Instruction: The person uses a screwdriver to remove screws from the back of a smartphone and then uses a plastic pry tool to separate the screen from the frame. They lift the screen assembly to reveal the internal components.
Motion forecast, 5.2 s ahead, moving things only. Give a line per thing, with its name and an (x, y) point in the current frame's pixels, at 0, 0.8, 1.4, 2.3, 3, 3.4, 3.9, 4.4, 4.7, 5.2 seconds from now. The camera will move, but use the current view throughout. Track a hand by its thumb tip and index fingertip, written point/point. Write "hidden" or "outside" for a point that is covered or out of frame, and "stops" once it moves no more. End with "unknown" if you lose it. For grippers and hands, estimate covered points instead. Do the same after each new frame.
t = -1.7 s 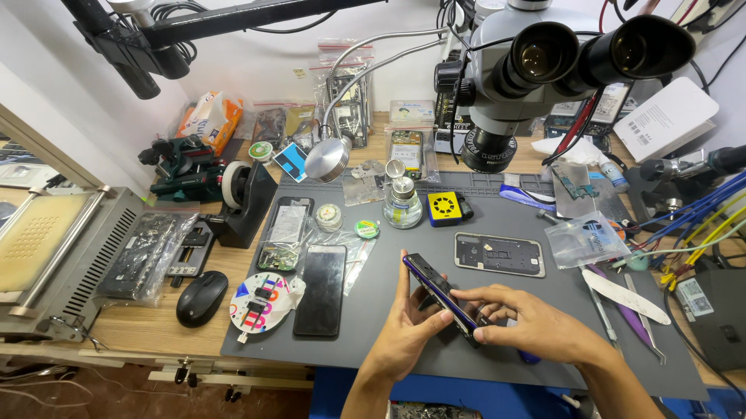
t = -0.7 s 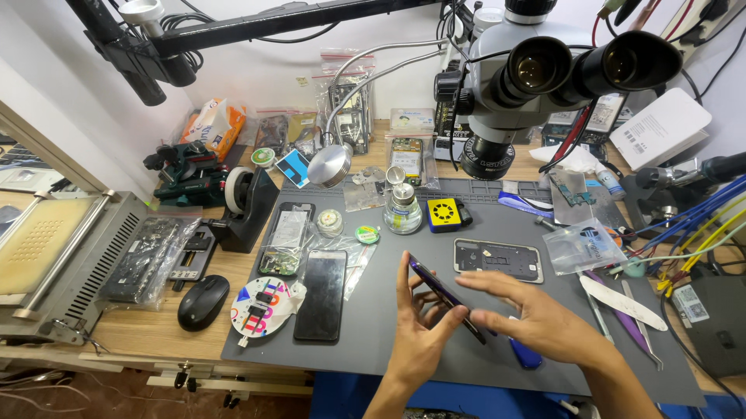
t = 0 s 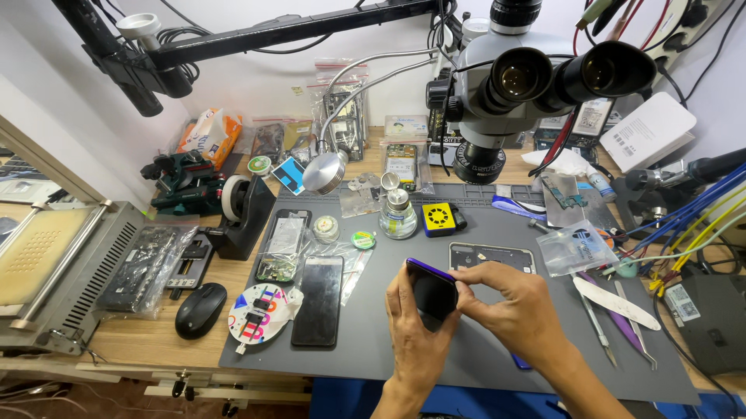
smartphone screen and circuit board assembly: (431, 293) (436, 291) (431, 290) (442, 283) (444, 289) (440, 290) (443, 292) (446, 293) (454, 286) (464, 284)
purple-edged phone back housing: (431, 291) (432, 296) (432, 288) (440, 291) (441, 295) (437, 296) (441, 299) (443, 303) (437, 299) (427, 294)
left hand: (460, 304)/(403, 265) (443, 303)/(433, 275) (412, 272)/(416, 261) (413, 278)/(400, 249) (397, 274)/(395, 256) (396, 274)/(393, 258) (393, 276)/(398, 265) (396, 283)/(398, 277) (383, 285)/(387, 270) (384, 285)/(386, 267)
right hand: (461, 288)/(452, 277) (457, 332)/(445, 290) (480, 286)/(445, 285) (461, 317)/(457, 289) (452, 321)/(453, 288) (448, 323)/(450, 289) (456, 326)/(453, 292) (466, 322)/(455, 293) (475, 310)/(461, 288) (503, 288)/(469, 286)

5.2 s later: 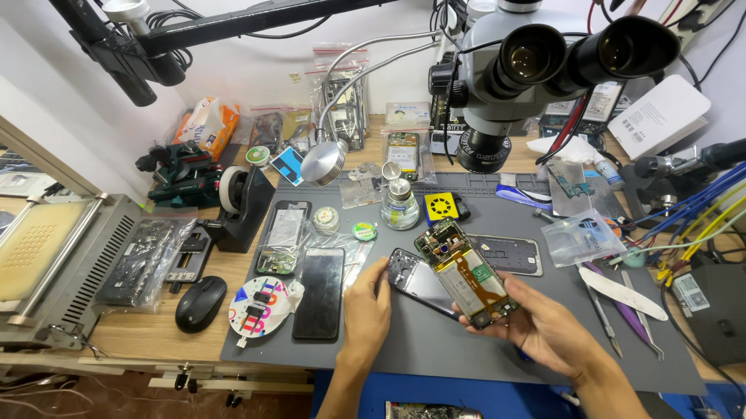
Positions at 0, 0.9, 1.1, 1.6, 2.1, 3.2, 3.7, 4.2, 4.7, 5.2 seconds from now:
smartphone screen and circuit board assembly: (466, 276) (446, 313) (448, 317) (443, 304) (441, 301) (440, 304) (439, 304) (433, 300) (435, 302) (429, 298)
purple toothbrush: (626, 311) (626, 311) (626, 311) (631, 285) (537, 304) (514, 285) (498, 307) (506, 274) (488, 288) (555, 305)
flat white elongated tool: (624, 293) (608, 284) (603, 293) (612, 317) (616, 335) stops
left hand: (385, 277)/(387, 259) (445, 303)/(457, 288) (446, 305)/(455, 276) (443, 290)/(451, 260) (441, 288)/(447, 259) (443, 291)/(443, 255) (441, 289)/(441, 258) (433, 289)/(436, 258) (433, 291)/(434, 261) (427, 287)/(440, 261)
right hand: (506, 280)/(472, 278) (613, 280)/(617, 280) (600, 287)/(601, 290) (607, 288)/(609, 296) (528, 317)/(515, 302) (505, 296)/(497, 291) (492, 314)/(482, 312) (500, 285)/(497, 276) (484, 299)/(475, 289) (553, 313)/(548, 302)

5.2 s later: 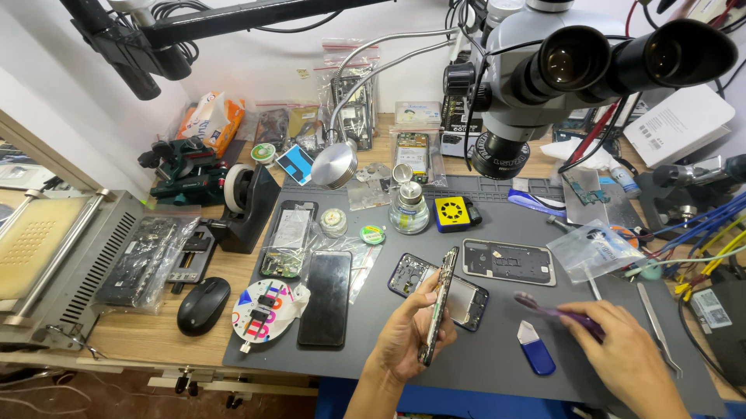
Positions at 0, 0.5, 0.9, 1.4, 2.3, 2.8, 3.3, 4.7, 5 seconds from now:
smartphone screen and circuit board assembly: (438, 306) (442, 301) (440, 295) (439, 296) (442, 310) (444, 313) (442, 311) (439, 308) (407, 278)
purple toothbrush: (568, 315) (596, 325) (596, 325) (596, 325) (511, 302) (501, 303) (497, 305) (492, 302) (455, 312)
left hand: (437, 295)/(450, 268) (442, 291)/(420, 252) (443, 293)/(406, 250) (439, 291)/(408, 250) (447, 293)/(455, 263) (447, 297)/(446, 268) (451, 296)/(453, 265) (440, 291)/(445, 265) (401, 258)/(406, 229)
right hand: (565, 323)/(559, 311) (476, 314)/(475, 293) (465, 303)/(466, 286) (472, 295)/(465, 289) (500, 310)/(490, 298) (490, 308)/(486, 301) (484, 311)/(474, 303) (482, 309)/(472, 299) (421, 338)/(424, 289)

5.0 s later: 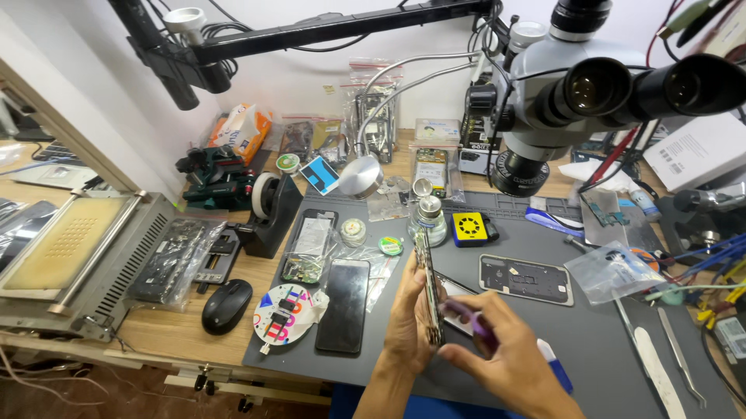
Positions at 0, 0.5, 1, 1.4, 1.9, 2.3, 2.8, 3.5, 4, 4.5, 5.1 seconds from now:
smartphone screen and circuit board assembly: (428, 291) (395, 252) (392, 246) (395, 244) (395, 245) (394, 245) (393, 244) (393, 245) (393, 247) (425, 254) (404, 274)
purple toothbrush: (478, 325) (413, 291) (408, 289) (410, 290) (413, 291) (413, 292) (416, 293) (416, 292) (413, 298) (476, 298) (480, 287)
left hand: (423, 271)/(428, 243) (375, 234)/(372, 229) (371, 228)/(373, 233) (374, 229)/(389, 227) (381, 232)/(379, 236) (372, 236)/(382, 231) (378, 233)/(383, 234) (377, 233)/(380, 233) (378, 229)/(386, 231) (394, 255)/(388, 240) (412, 279)/(416, 281)
right hand: (440, 350)/(445, 303) (413, 295)/(404, 255) (407, 293)/(401, 255) (408, 295)/(403, 257) (409, 295)/(404, 257) (414, 290)/(405, 258) (418, 290)/(405, 257) (416, 288)/(406, 256) (413, 290)/(405, 259) (459, 290)/(456, 279) (475, 284)/(454, 259)

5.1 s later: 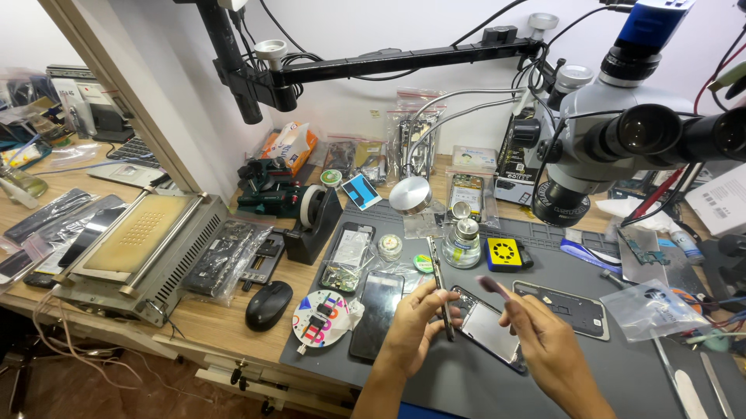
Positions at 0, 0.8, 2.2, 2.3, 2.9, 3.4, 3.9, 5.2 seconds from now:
smartphone screen and circuit board assembly: (439, 289) (443, 307) (438, 295) (439, 295) (435, 293) (427, 287) (417, 291) (425, 296)
purple toothbrush: (516, 306) (491, 289) (500, 270) (500, 270) (480, 299) (502, 280) (509, 274) (476, 277)
left hand: (447, 293)/(451, 296) (451, 311)/(457, 295) (441, 305)/(451, 288) (442, 304)/(452, 290) (440, 303)/(447, 295) (415, 289)/(442, 283) (408, 287)/(427, 284) (423, 291)/(432, 281)
right hand: (510, 303)/(489, 278) (476, 291)/(475, 298) (487, 276)/(479, 272) (487, 274)/(479, 271) (464, 302)/(459, 304) (490, 282)/(482, 290) (508, 282)/(494, 271) (457, 284)/(450, 279)

